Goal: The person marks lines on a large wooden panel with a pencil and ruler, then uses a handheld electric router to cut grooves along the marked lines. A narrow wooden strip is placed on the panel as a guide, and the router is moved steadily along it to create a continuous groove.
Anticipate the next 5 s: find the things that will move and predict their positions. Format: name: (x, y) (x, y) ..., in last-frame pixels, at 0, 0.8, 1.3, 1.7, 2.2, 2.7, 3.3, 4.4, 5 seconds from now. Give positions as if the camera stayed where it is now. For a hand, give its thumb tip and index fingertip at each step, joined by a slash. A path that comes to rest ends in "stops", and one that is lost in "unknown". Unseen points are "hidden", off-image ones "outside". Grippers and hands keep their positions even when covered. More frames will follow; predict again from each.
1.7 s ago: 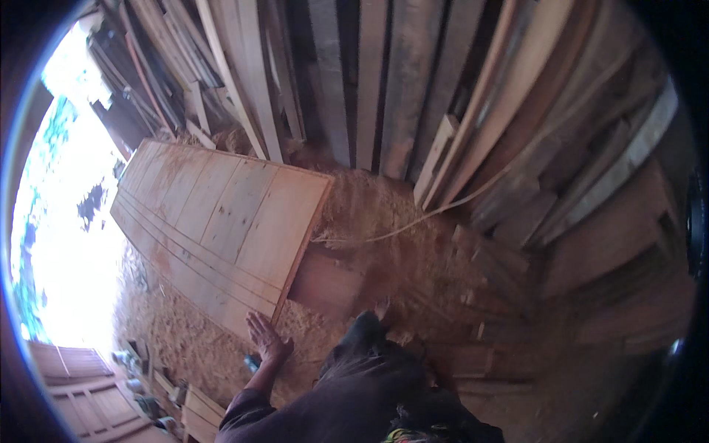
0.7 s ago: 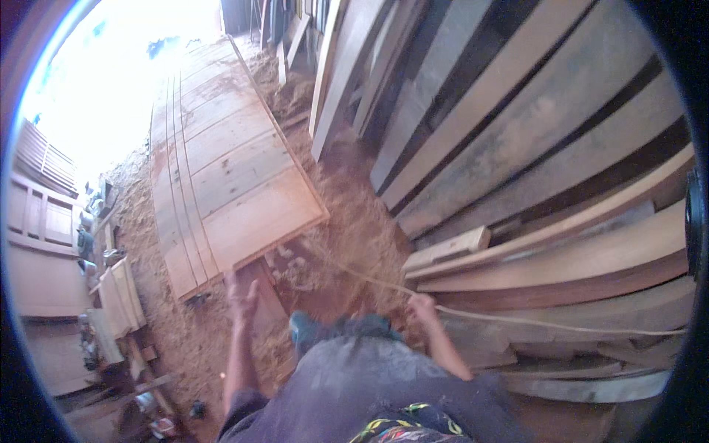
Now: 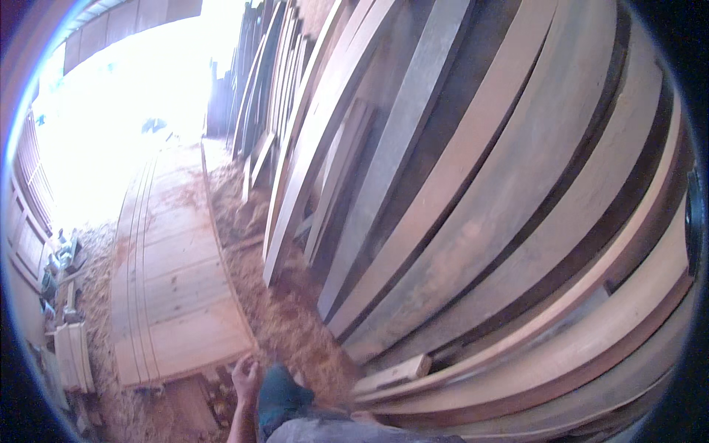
grey-brown wooden plank: (319, 120) (319, 120) (319, 120) (314, 128) (325, 127) (348, 154) (321, 162) (275, 142) (237, 202)
pale wooden plank with mortise slot: hidden hidden hidden hidden (341, 106) (345, 136) (323, 154) (252, 146) (218, 209)
left hand: (255, 364)/(252, 355) (242, 320)/(238, 317) (241, 317)/(238, 316) (228, 303)/(225, 305) (275, 212)/(265, 202) (301, 214)/(308, 195) (303, 210)/(286, 195) (277, 230)/(252, 230) (277, 287)/(245, 305)
right hand: (353, 402)/(353, 407) (341, 287)/(342, 289) (340, 144)/(352, 143) (329, 128)/(353, 121) (333, 150)/(346, 138) (327, 172)/(343, 158) (339, 149)/(350, 154) (299, 85)/(288, 86) (241, 147)/(227, 157)

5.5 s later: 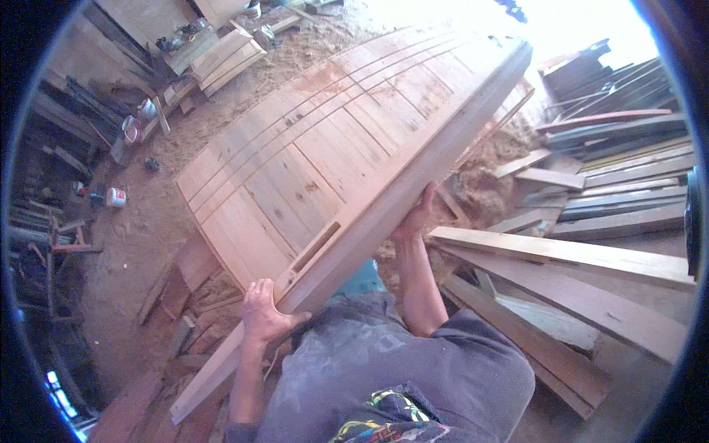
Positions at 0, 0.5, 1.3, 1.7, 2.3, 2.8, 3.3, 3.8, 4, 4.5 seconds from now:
grey-brown wooden plank: (397, 208) (386, 140) (348, 125) (265, 191) (262, 194) (258, 194) (237, 209) (219, 223) stops
pale wooden plank with mortise slot: (382, 183) (375, 120) (342, 111) (252, 181) (257, 176) (257, 173) (240, 192) (227, 208) stops
left hand: (307, 316)/(274, 295) (316, 232)/(284, 203) (331, 158)/(313, 123) (246, 242)/(209, 230) (311, 384)/(312, 386) (290, 372)/(292, 371) (204, 342)/(206, 339) (166, 280)/(173, 279) (169, 259)/(178, 257) (195, 270)/(214, 277)
right hand: (436, 187)/(408, 169) (419, 127)/(391, 122) (393, 176)/(391, 181) (337, 174)/(340, 169) (205, 215)/(214, 199) (214, 201)/(232, 192) (221, 213)/(234, 211) (224, 276)/(244, 273) (219, 294)/(229, 290) (202, 285)/(204, 275)

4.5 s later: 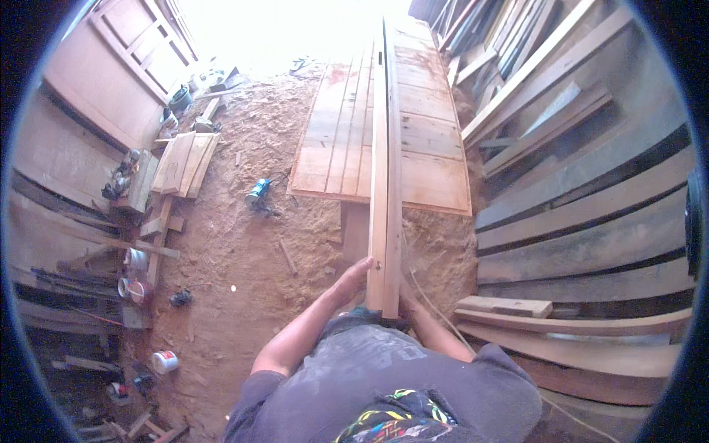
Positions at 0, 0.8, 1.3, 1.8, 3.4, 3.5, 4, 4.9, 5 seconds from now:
grey-brown wooden plank: (394, 144) (391, 140) (377, 139) (382, 134) (380, 152) (383, 152) (375, 152) (383, 158) (383, 158)
pale wooden plank with mortise slot: (380, 144) (369, 138) (362, 138) (368, 130) (357, 146) (356, 144) (352, 147) (327, 147) (327, 146)
left hand: (370, 259)/(382, 261) (358, 258)/(357, 240) (357, 285)/(360, 273) (382, 167)/(352, 135) (351, 257)/(347, 246) (349, 255)/(346, 244) (347, 252)/(345, 249) (306, 249)/(307, 258) (295, 252)/(295, 260)
right hand: (387, 265)/(372, 269) (368, 241)/(391, 220) (354, 247)/(388, 223) (345, 251)/(385, 222) (385, 275)/(364, 283) (387, 275)/(365, 282) (365, 272)/(377, 275) (379, 291)/(382, 293) (380, 293)/(383, 295)

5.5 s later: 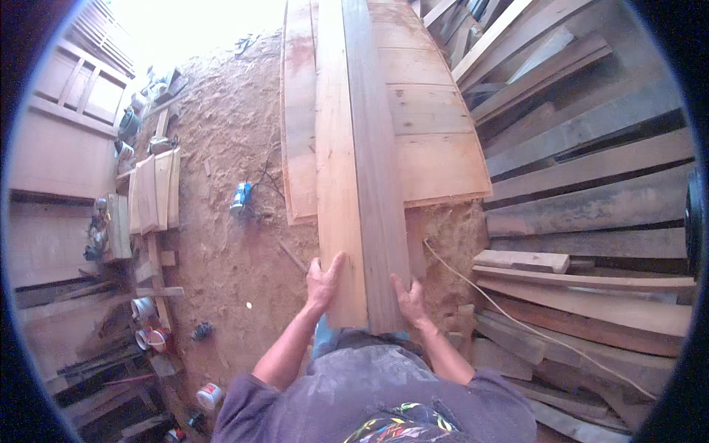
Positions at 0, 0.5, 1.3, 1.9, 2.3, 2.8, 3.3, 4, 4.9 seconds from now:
grey-brown wooden plank: (376, 144) (382, 141) (390, 183) (381, 123) (380, 114) (403, 56) stops
pale wooden plank with mortise slot: (336, 144) (342, 142) (343, 175) (339, 122) (336, 115) (372, 57) stops
left hand: (341, 255)/(333, 261) (352, 255)/(321, 231) (351, 239)/(329, 218) (351, 250)/(327, 225) (350, 250)/(328, 227) (335, 262)/(331, 250) (228, 294)/(231, 295) (233, 282)/(231, 289) (218, 274)/(211, 265)
right hand: (392, 277)/(396, 274) (398, 274)/(405, 270) (407, 265)/(408, 259) (399, 262)/(405, 254) (402, 263)/(404, 256) (416, 264)/(415, 266) (423, 255)/(441, 243) (250, 221)/(254, 219) (266, 209)/(262, 206)

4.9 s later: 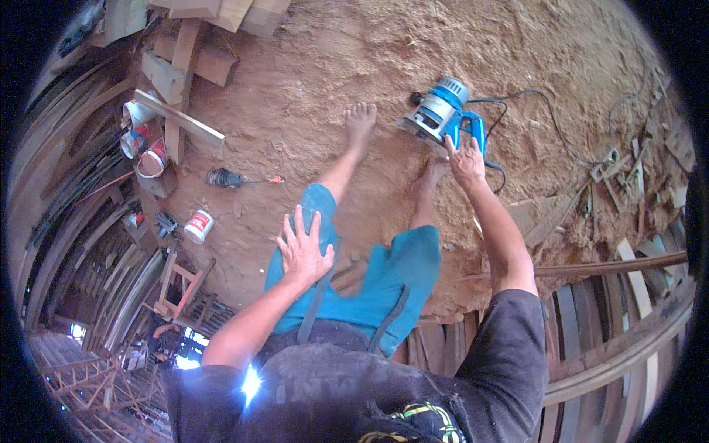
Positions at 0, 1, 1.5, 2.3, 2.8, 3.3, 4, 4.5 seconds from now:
blue and silver electric router: (441, 112) (499, 271) (666, 235) hidden hidden hidden hidden hidden
left hand: (327, 249)/(316, 213) (371, 130)/(390, 164) (661, 187)/(598, 140) unknown
right hand: (453, 153)/(451, 136) (483, 307)/(505, 296) (641, 350)/(651, 309) unknown

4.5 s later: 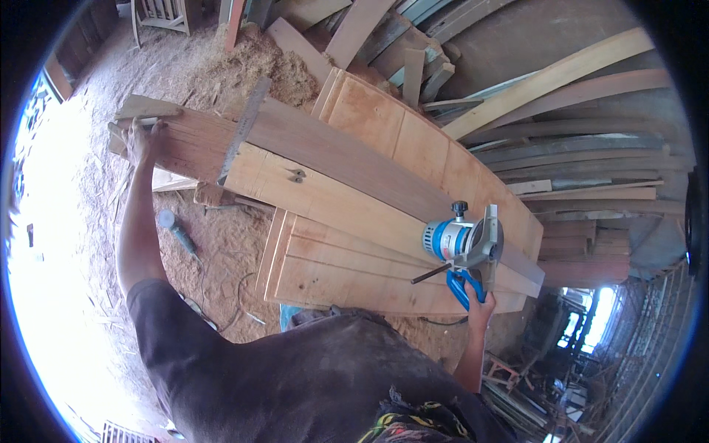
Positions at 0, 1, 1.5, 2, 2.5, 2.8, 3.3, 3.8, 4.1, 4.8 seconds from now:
small white wax stick: (147, 121) (148, 126) (196, 180) (480, 348) (499, 335) (496, 323) (516, 282) (539, 278) (527, 269) (530, 252)
left hand: (160, 122)/(134, 116) (151, 124)/(143, 122) (181, 193)/(180, 178) (433, 334)/(432, 321) (452, 304)/(443, 288) (471, 285)/(454, 259) (460, 277)/(439, 262) (462, 274)/(443, 258) (460, 272)/(449, 259) (458, 271)/(451, 256)
right hand: (469, 285)/(473, 293) (462, 285)/(472, 279) (456, 285)/(467, 278) (453, 346)/(466, 333) (474, 316)/(471, 311) (478, 304)/(476, 296) (486, 259)/(485, 252) (500, 246)/(499, 238) (486, 236)/(484, 231) (488, 217)/(487, 212)

